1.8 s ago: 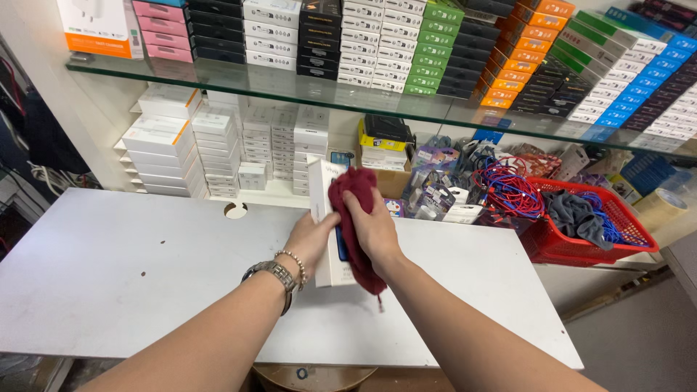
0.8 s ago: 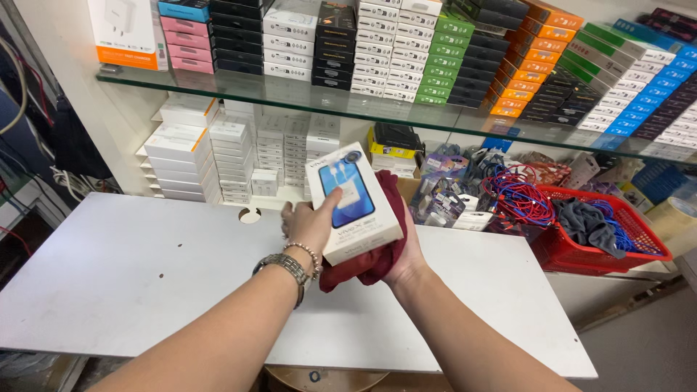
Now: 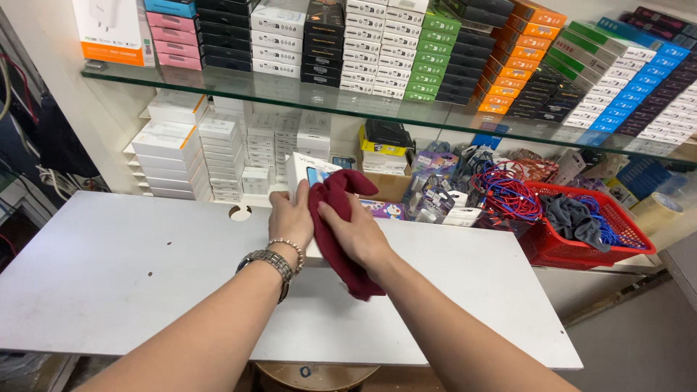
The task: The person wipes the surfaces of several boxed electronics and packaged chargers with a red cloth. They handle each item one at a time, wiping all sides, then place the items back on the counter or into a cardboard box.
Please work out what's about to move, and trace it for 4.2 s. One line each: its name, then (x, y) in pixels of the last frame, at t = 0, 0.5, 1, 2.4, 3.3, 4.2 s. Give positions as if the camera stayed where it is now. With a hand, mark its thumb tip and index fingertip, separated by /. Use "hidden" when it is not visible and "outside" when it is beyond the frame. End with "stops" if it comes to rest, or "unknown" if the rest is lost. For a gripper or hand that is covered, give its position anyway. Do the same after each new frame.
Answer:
red cloth: (343, 229) (373, 212) (395, 223) (396, 307) stops
white and blue Vivo charger box: (310, 196) (331, 248) (345, 237) (349, 200) (343, 185) (344, 172)
purple charger blister pack: hidden hidden hidden (431, 206) (431, 206) (429, 188)
left hand: (306, 185)/(289, 197) (351, 229)/(337, 207) (352, 227)/(338, 209) (331, 211)/(332, 208) (331, 203)/(320, 203) (391, 200)/(394, 200)
right hand: (327, 202)/(339, 196) (379, 166)/(375, 172) (399, 190)/(391, 192) (366, 208)/(363, 212) (357, 210)/(358, 209) (420, 198)/(418, 195)

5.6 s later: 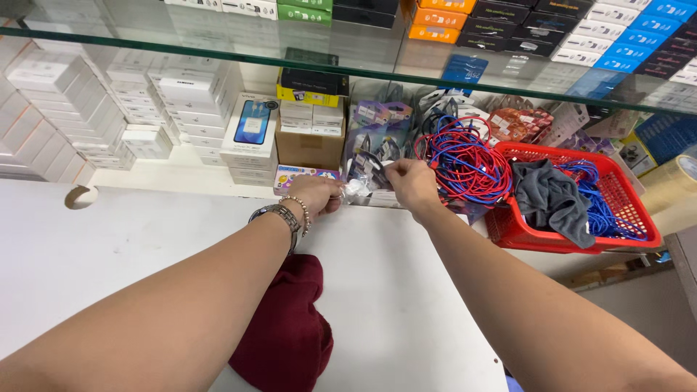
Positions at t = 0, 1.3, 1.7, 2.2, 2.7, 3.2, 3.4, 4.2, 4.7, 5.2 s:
purple charger blister pack: hidden hidden hidden (322, 128) (146, 263) (128, 259) stops
purple charger blister pack: (366, 176) (355, 168) (354, 169) (312, 184) (119, 311) (99, 376) stops
purple charger blister pack: hidden hidden hidden hidden hidden hidden hidden hidden (374, 157) (264, 221)
left hand: (339, 189)/(343, 184) (322, 174)/(328, 178) (318, 168)/(325, 172) (320, 128)/(301, 111) (158, 247)/(141, 237) (226, 220)/(205, 195) (325, 189)/(306, 163) (393, 183)/(384, 182) (354, 126)/(369, 166) (263, 219)/(268, 200)
right hand: (389, 172)/(389, 171) (359, 178)/(375, 145) (372, 149)/(370, 134) (382, 138)/(376, 118) (203, 235)/(195, 222) (259, 208)/(273, 186) (361, 190)/(374, 179) (400, 191)/(402, 185) (392, 162)/(389, 152) (300, 202)/(302, 203)

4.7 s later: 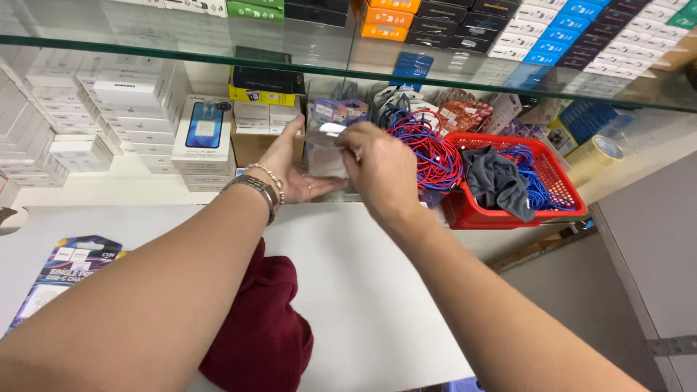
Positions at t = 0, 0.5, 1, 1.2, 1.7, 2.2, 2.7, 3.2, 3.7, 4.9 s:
purple charger blister pack: (327, 150) (222, 222) (103, 278) (101, 278) (76, 294) stops
purple charger blister pack: hidden (167, 326) (136, 328) (124, 346) (160, 298) stops
left hand: (305, 122)/(324, 159) (222, 218)/(226, 199) (114, 284)/(97, 249) (120, 296)/(72, 249) (217, 222)/(184, 194) (360, 169)/(350, 160) (400, 151)/(389, 136) (368, 159)/(350, 138) (352, 167)/(337, 163) (298, 145)/(301, 148)
right hand: (344, 153)/(341, 144) (259, 199)/(260, 200) (219, 265)/(239, 249) (213, 280)/(229, 255) (257, 219)/(273, 203) (395, 185)/(406, 135) (417, 152)/(413, 125) (402, 177)/(402, 129) (391, 164)/(380, 163) (385, 118)/(384, 110)

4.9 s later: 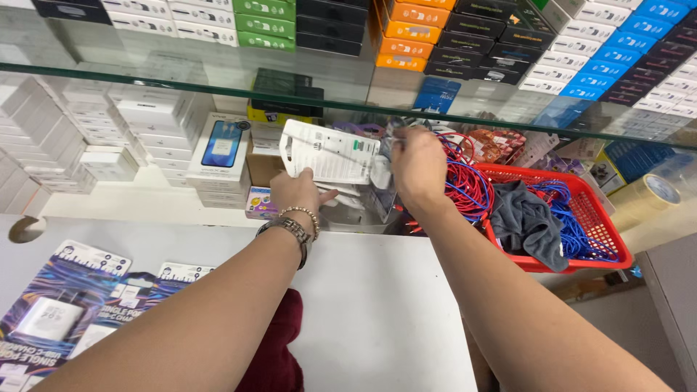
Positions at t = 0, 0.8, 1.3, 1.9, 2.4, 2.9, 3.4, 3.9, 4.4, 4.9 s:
red cloth: (279, 348) (279, 348) (279, 348) (279, 348) (279, 348) (337, 335) (330, 333) (318, 330) (350, 292) (331, 248)
purple charger blister pack: (383, 180) outside outside outside outside stops
purple charger blister pack: (340, 194) (137, 289) (132, 328) (198, 266) (279, 304) (251, 348) (262, 332) (290, 334) (293, 269) (286, 261)
purple charger blister pack: (330, 154) (49, 279) (31, 321) (93, 287) (149, 381) (164, 391) outside stops
left hand: (309, 170)/(313, 173) (86, 288)/(106, 277) (110, 327)/(121, 319) (152, 296)/(151, 284) (206, 391)/(200, 346) (262, 304)/(241, 285) (267, 340)/(254, 315) (293, 326)/(275, 273) (278, 222)/(298, 220) (271, 197)/(309, 208)
right hand: (402, 147)/(401, 139) (240, 295)/(247, 278) (228, 311)/(225, 309) (297, 294)/(314, 293) (285, 282)/(302, 246) (319, 372)/(333, 296) (321, 300)/(325, 295) (298, 309)/(309, 280) (326, 255)/(348, 233) (326, 206)/(338, 194)

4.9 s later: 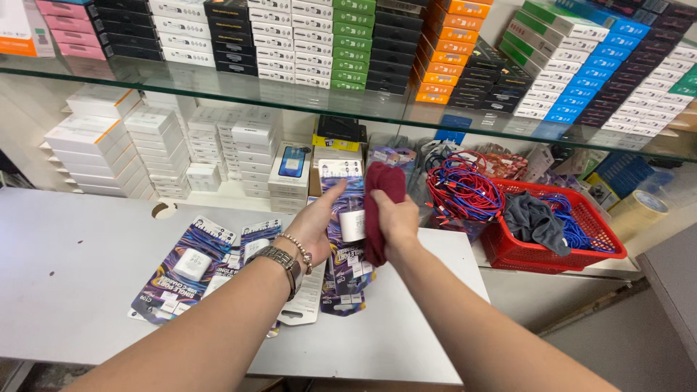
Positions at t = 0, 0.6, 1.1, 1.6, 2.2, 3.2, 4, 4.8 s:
red cloth: (381, 207) (407, 198) (396, 197) (388, 219) (356, 196) (380, 230) (392, 301) (392, 301)
purple charger blister pack: (347, 223) (360, 239) (347, 211) (326, 194) (322, 198) (295, 214) (367, 195) (376, 189)
left hand: (342, 177)/(361, 190) (371, 201)/(378, 207) (343, 177)/(352, 181) (313, 156)/(325, 162) (317, 161)/(304, 168) (285, 177)/(272, 197) (334, 209)/(341, 215) (361, 196)/(362, 199)
right hand: (374, 186)/(378, 184) (402, 173)/(405, 173) (397, 170)/(388, 176) (386, 190)/(380, 187) (361, 165)/(331, 169) (385, 201)/(371, 210) (406, 205)/(399, 203) (387, 181)/(384, 175)

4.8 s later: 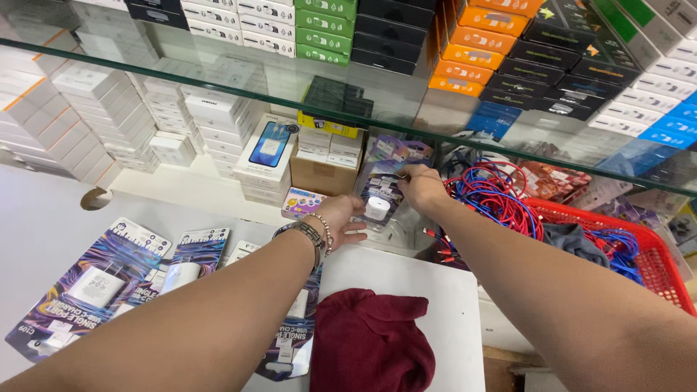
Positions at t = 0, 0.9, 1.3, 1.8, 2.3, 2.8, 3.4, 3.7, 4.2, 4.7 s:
red cloth: (370, 343) (370, 343) (390, 347) (322, 286) (285, 240) (331, 220) (305, 233) (301, 233) (276, 246) (297, 216)
purple charger blister pack: (242, 256) (242, 256) (277, 309) (266, 234) (271, 215) (274, 268) (296, 202) (285, 181) (238, 194) (242, 212)
left hand: (361, 202)/(364, 203) (330, 223)/(337, 222) (278, 285)/(268, 257) (256, 258)/(256, 253) (228, 216)/(239, 211) (256, 272)/(296, 237) (260, 199)/(304, 203) (241, 202)/(314, 209) (196, 161)/(264, 170) (200, 204)/(238, 193)
right hand: (401, 183)/(400, 174) (371, 270)/(397, 257) (377, 368)/(402, 317) (298, 280)/(328, 261) (264, 255)/(308, 219) (303, 220)/(346, 212) (280, 226)/(275, 213) (269, 219)/(289, 193) (245, 248)/(277, 217) (265, 198)/(293, 186)

